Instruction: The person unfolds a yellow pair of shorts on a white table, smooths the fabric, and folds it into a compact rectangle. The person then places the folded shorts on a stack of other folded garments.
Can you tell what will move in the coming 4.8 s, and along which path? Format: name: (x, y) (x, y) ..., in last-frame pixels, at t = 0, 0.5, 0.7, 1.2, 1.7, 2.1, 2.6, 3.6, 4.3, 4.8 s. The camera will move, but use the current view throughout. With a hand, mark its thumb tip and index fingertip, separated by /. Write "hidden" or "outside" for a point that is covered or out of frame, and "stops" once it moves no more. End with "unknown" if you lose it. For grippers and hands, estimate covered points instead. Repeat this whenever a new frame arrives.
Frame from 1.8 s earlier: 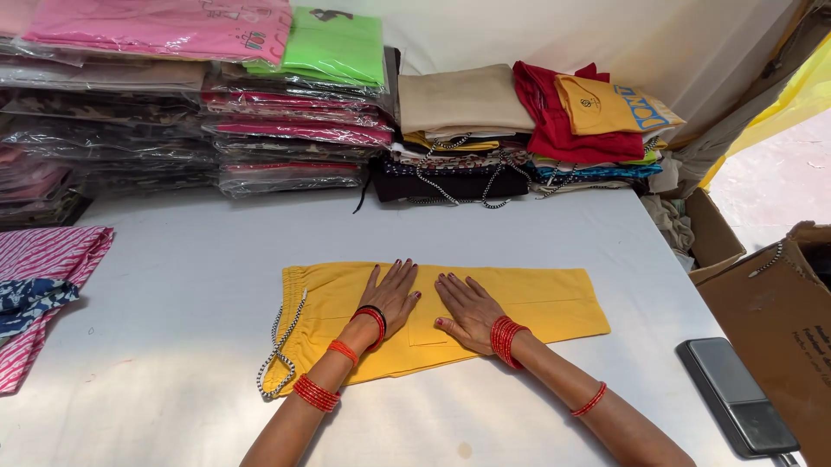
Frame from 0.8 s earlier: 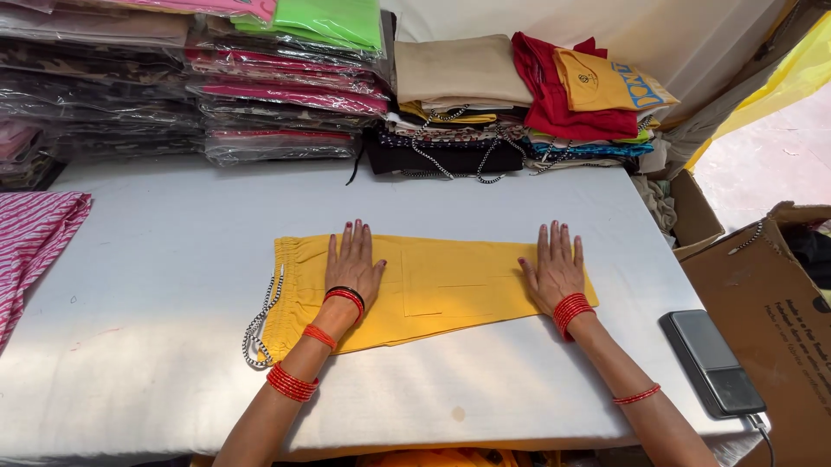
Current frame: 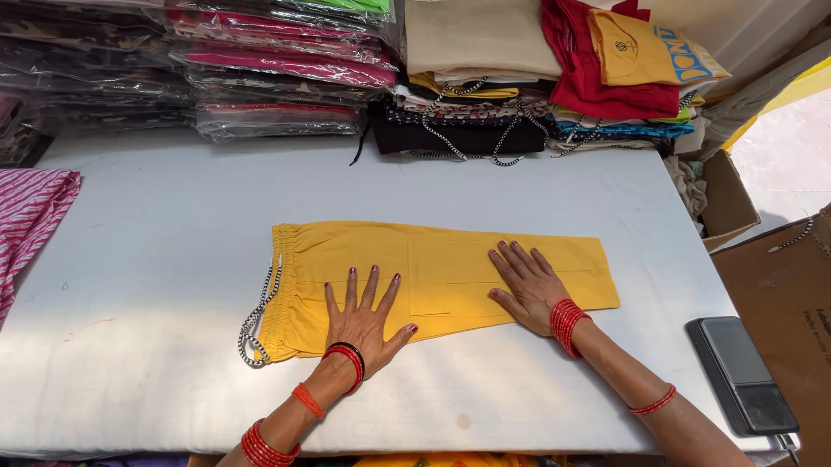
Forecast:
left hand: (414, 330)/(399, 278) (385, 337)/(352, 294) (402, 276)/(391, 251) (412, 250)/(409, 220) (360, 242)/(347, 214) (374, 242)/(366, 214) (389, 249)/(387, 222) (333, 233)/(319, 212) (305, 240)/(306, 225) (310, 241)/(309, 223)
right hand: (491, 294)/(491, 251) (580, 274)/(610, 243) (521, 272)/(538, 231) (489, 245)/(499, 211) (593, 246)/(620, 228) (578, 262)/(608, 271) (587, 252)/(597, 252) (604, 245)/(617, 236) (565, 249)/(574, 227) (567, 251)/(573, 234)

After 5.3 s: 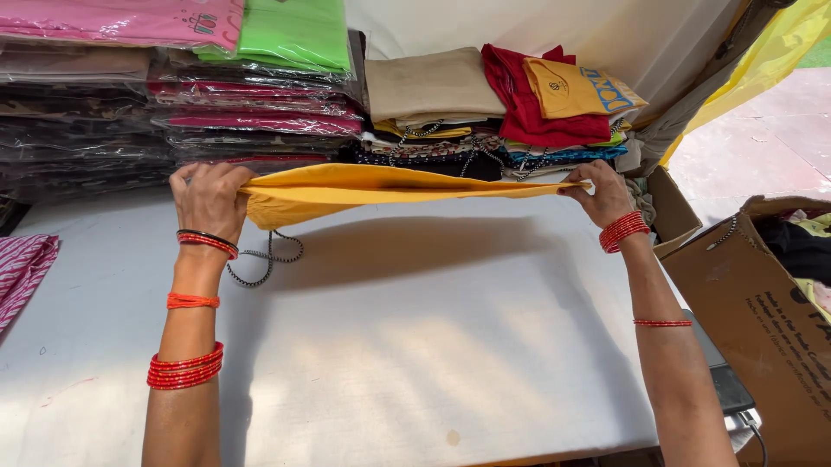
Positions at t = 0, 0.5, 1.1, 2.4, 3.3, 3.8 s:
yellow drawstring shorts: (403, 188) (418, 287) (417, 302) (371, 311) stops
left hand: (243, 188)/(251, 177) (269, 356)/(288, 345) (311, 373)/(316, 324) (419, 263)/(424, 256) (425, 329)/(403, 295) (453, 286)/(435, 254)
right hand: (561, 194)/(567, 184) (577, 285)/(573, 276) (575, 276)/(569, 268) (434, 307)/(435, 267) (470, 332)/(453, 304) (440, 282)/(437, 249)

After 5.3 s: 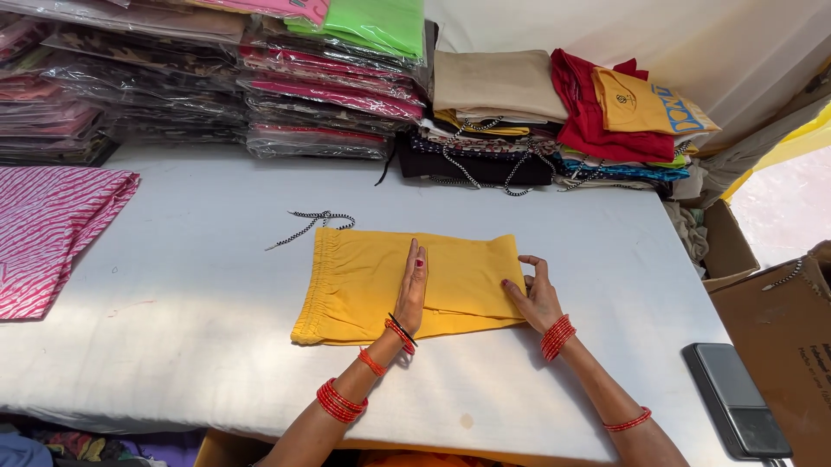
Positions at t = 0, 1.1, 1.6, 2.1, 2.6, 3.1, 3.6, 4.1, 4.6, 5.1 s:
yellow drawstring shorts: (410, 285) (441, 297) (439, 302) (443, 297) (447, 297) (443, 293) (447, 297) (445, 297) (441, 299) (439, 286)
left hand: (416, 262)/(412, 240) (436, 317)/(465, 306) (432, 373)/(452, 386) (452, 284)/(453, 260) (428, 252)/(430, 230) (428, 294)/(417, 258) (422, 299)/(413, 264) (404, 270)/(389, 250) (418, 276)/(386, 277) (424, 255)/(424, 221)
right hand: (505, 281)/(522, 263) (421, 274)/(420, 245) (460, 289)/(455, 269) (441, 333)/(437, 298) (444, 388)/(427, 349) (456, 310)/(454, 266) (476, 249)/(484, 224) (511, 230)/(512, 221) stops

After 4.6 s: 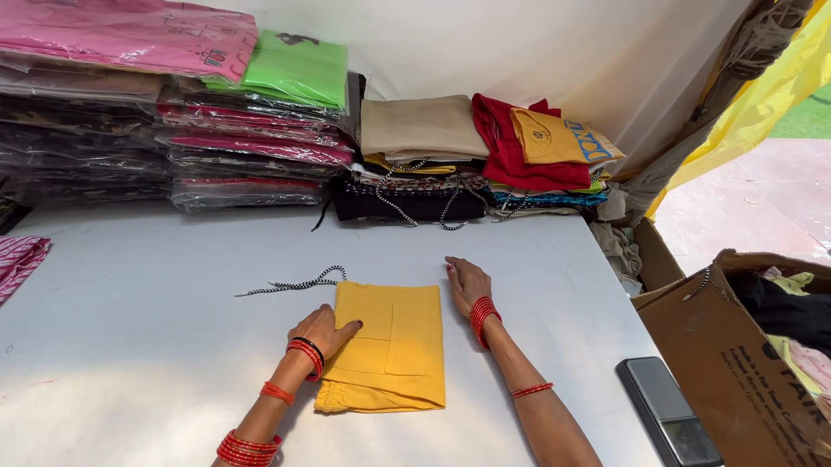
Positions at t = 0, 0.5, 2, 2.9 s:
yellow drawstring shorts: (386, 346) (378, 335) (502, 132) (513, 130)
left hand: (362, 325)/(330, 329) (362, 303)/(360, 269) (479, 138)/(470, 115) (499, 237)/(507, 200)

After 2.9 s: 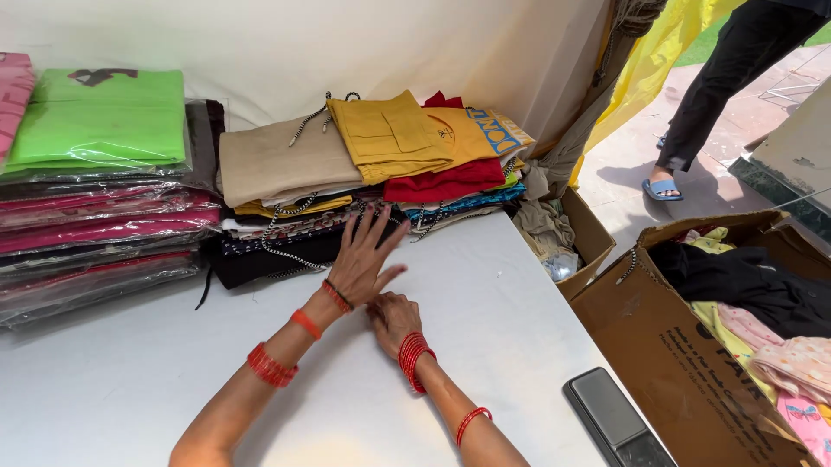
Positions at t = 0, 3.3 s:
pale pink dotted garment: (795, 365) outside
left hand: (406, 266)/(407, 222) outside
right hand: (374, 312)/(367, 309) outside

